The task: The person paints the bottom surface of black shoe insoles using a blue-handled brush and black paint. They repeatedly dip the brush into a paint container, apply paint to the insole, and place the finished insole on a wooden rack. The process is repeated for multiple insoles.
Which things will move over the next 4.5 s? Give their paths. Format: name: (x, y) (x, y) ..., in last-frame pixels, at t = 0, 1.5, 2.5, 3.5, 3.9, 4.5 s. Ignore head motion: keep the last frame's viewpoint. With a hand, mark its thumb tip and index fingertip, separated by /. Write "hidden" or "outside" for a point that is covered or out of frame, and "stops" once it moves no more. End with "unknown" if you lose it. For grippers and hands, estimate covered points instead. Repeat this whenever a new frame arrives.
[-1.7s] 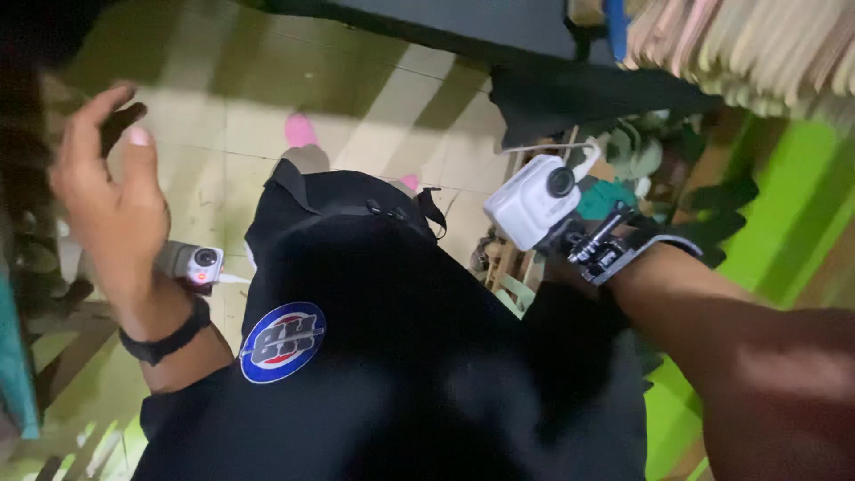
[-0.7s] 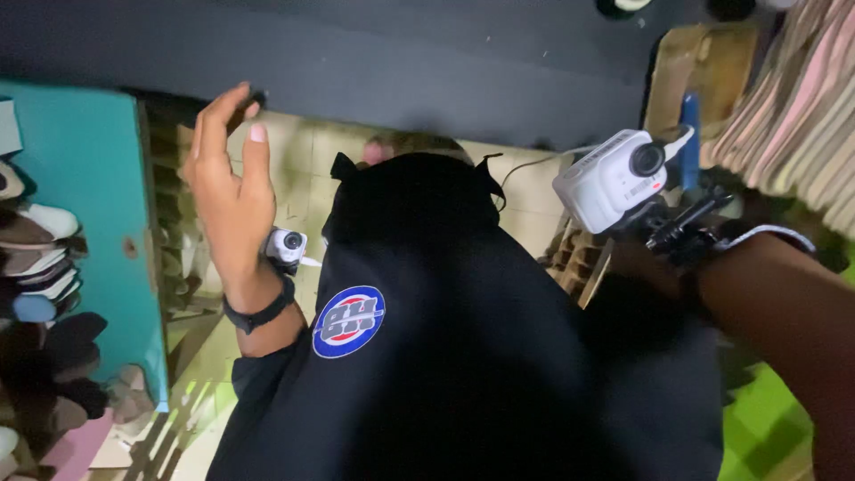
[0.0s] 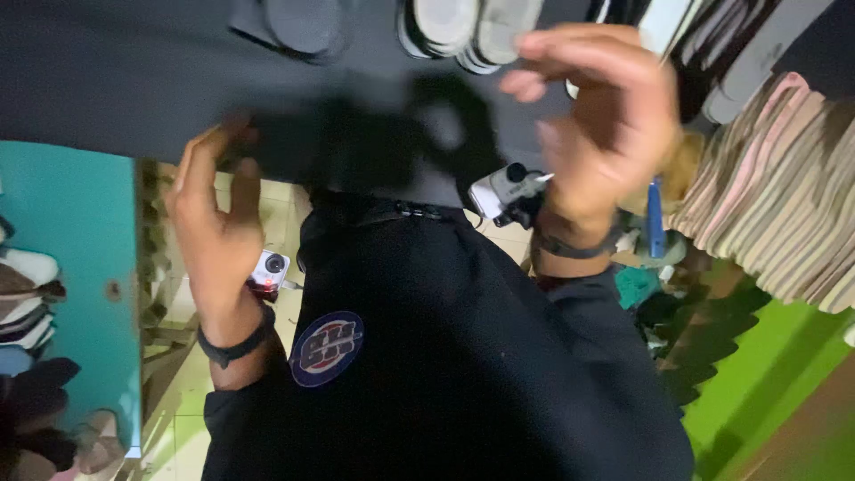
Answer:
black shoe insole: (302, 19) outside (485, 61) (524, 88) (523, 82) (520, 104)
blue-handled brush: (655, 207) (655, 207) (593, 121) (721, 168) (558, 197) (692, 103)
left hand: (246, 166)/(242, 133) (351, 127)/(366, 82) (449, 59)/(500, 95) (489, 53)/(544, 93) (487, 40)/(552, 71) (485, 73)/(542, 109)
right hand: (556, 75)/(565, 47) (416, 142)/(453, 99) (558, 154)/(587, 140) (714, 194)/(730, 174) (515, 233)/(526, 220) (604, 144)/(613, 139)

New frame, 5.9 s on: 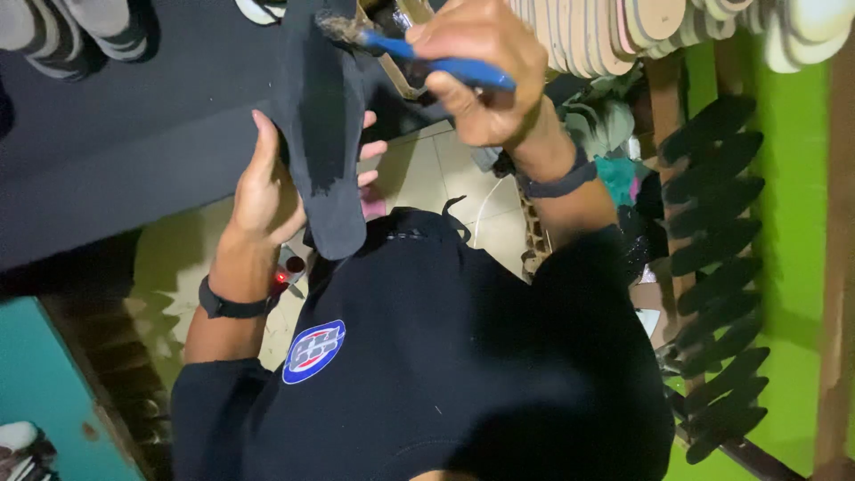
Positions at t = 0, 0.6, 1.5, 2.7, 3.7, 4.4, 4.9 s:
black shoe insole: (322, 118) (322, 119) (336, 133) (345, 126) (324, 117) (321, 117) (315, 121)
blue-handled brush: (414, 53) (404, 136) (412, 91) (432, 70) (356, 205) (364, 196) (351, 183)
left hand: (253, 113)/(346, 100) (255, 105)/(348, 105) (277, 125)/(351, 128) (294, 126)/(362, 131) (259, 109)/(341, 106) (248, 105)/(338, 96) (255, 111)/(328, 91)
right hand: (427, 79)/(423, 47) (415, 147)/(412, 126) (428, 110)/(422, 87) (444, 88)/(444, 61) (361, 233)/(364, 219) (380, 224)/(374, 199) (362, 234)/(363, 215)

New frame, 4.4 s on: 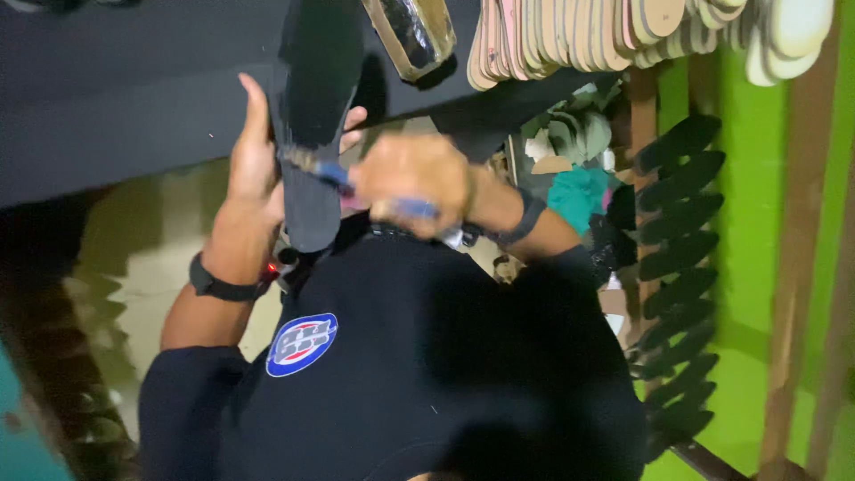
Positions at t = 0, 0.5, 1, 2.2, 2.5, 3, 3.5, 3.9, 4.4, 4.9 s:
black shoe insole: (315, 100) (309, 102) (307, 110) (254, 126) (228, 150) (234, 149) (246, 108) (255, 102) (282, 86) (297, 95)
blue-handled brush: (355, 183) (342, 168) (403, 90) (366, 162) (343, 173) (356, 155) (351, 142) (343, 217) (340, 162) (387, 127)
left hand: (239, 79)/(334, 81) (246, 84)/(325, 73) (246, 104)/(333, 76) (185, 106)/(280, 63) (159, 128)/(278, 108) (168, 111)/(283, 121) (169, 83)/(277, 50) (185, 92)/(269, 41) (221, 82)/(295, 43) (245, 92)/(326, 61)
right hand: (369, 214)/(366, 186) (350, 223)/(353, 202) (440, 118)/(444, 82) (396, 182)/(400, 163) (369, 220)/(381, 185) (396, 209)/(406, 172) (390, 154)/(378, 129) (358, 256)/(355, 236) (360, 218)/(366, 194) (414, 171)/(420, 137)

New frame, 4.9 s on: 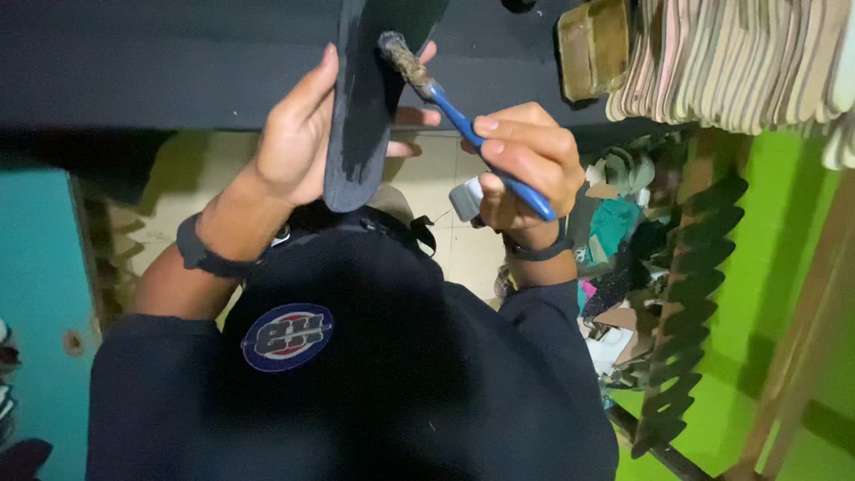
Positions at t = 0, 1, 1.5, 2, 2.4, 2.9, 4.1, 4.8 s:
black shoe insole: (373, 64) (361, 50) (391, 47) (364, 36) (360, 30) (372, 38) (352, 41) (391, 59)
blue-handled brush: (465, 126) (454, 193) (453, 227) (445, 208) (457, 206) (425, 134) (433, 206) (467, 163)
left hand: (322, 46)/(411, 38) outside outside outside outside (313, 11)/outside (285, 7)/outside (337, 53)/(407, 22)
right hand: (479, 179)/(495, 145) (455, 228)/(466, 206) (455, 262)/(459, 239) (453, 255)/(458, 230) (460, 241)/(469, 216) (436, 190)/(442, 159) (445, 238)/(446, 218) (478, 174)/(479, 155)

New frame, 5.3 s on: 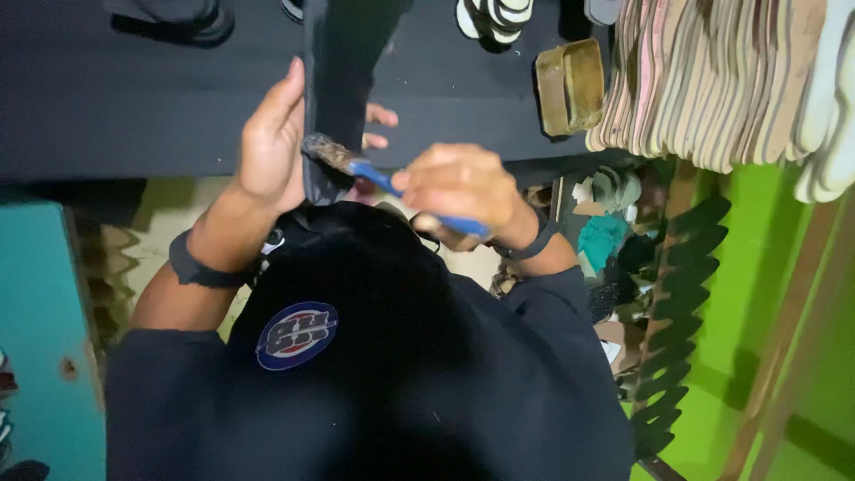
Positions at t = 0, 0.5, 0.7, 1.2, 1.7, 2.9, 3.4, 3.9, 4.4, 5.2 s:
black shoe insole: (342, 69) (337, 67) (330, 66) (368, 60) (311, 28) (459, 40) (531, 77) (567, 18) (578, 23) hidden
blue-handled brush: (393, 184) (391, 116) (410, 106) (430, 103) (570, 102) (646, 143) stops
left hand: (291, 61)/(373, 64) (297, 92)/(348, 96) (289, 83)/(336, 90) (321, 71)/(366, 82) (256, 36)/(305, 50) (422, 33)/(441, 47) (509, 68)/(516, 77) (554, 5)/(561, 13) outside/(578, 11) (492, 79)/(493, 72)
right hand: (400, 227)/(408, 208) (392, 147)/(416, 129) (417, 144)/(423, 120) (450, 121)/(454, 99) (593, 119)/(600, 106) (580, 162)/(607, 152) (582, 207)/(592, 201) (635, 238)/(643, 235) (621, 232)/(624, 228) (623, 224)/(627, 219)

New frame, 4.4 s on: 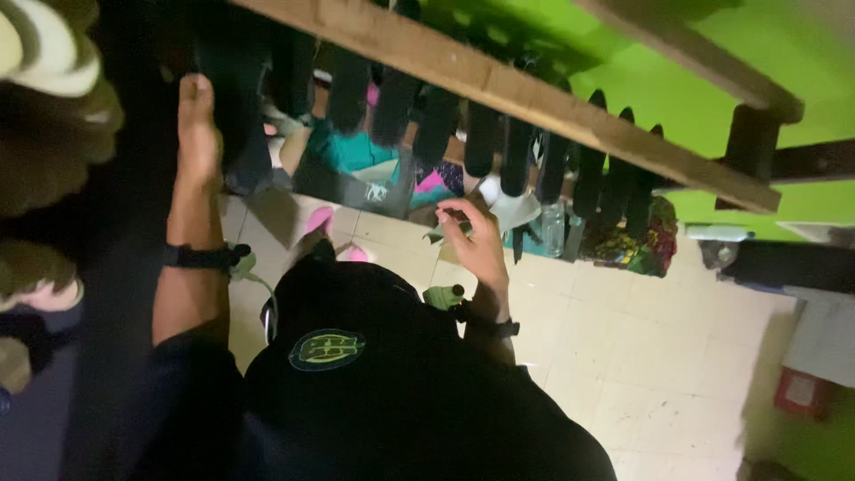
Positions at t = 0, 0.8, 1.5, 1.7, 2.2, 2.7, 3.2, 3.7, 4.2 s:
left hand: (203, 76)/(227, 74) (257, 112)/(252, 105) (257, 182)/(264, 165) (231, 252)/(234, 231) (231, 409)/(208, 393) outside outside outside outside
right hand: (441, 217)/(442, 207) (440, 202)/(440, 193) (434, 205)/(431, 196) (434, 210)/(430, 204) (412, 222)/(405, 215) (297, 316)/(286, 313) (99, 474)/(73, 479) outside outside

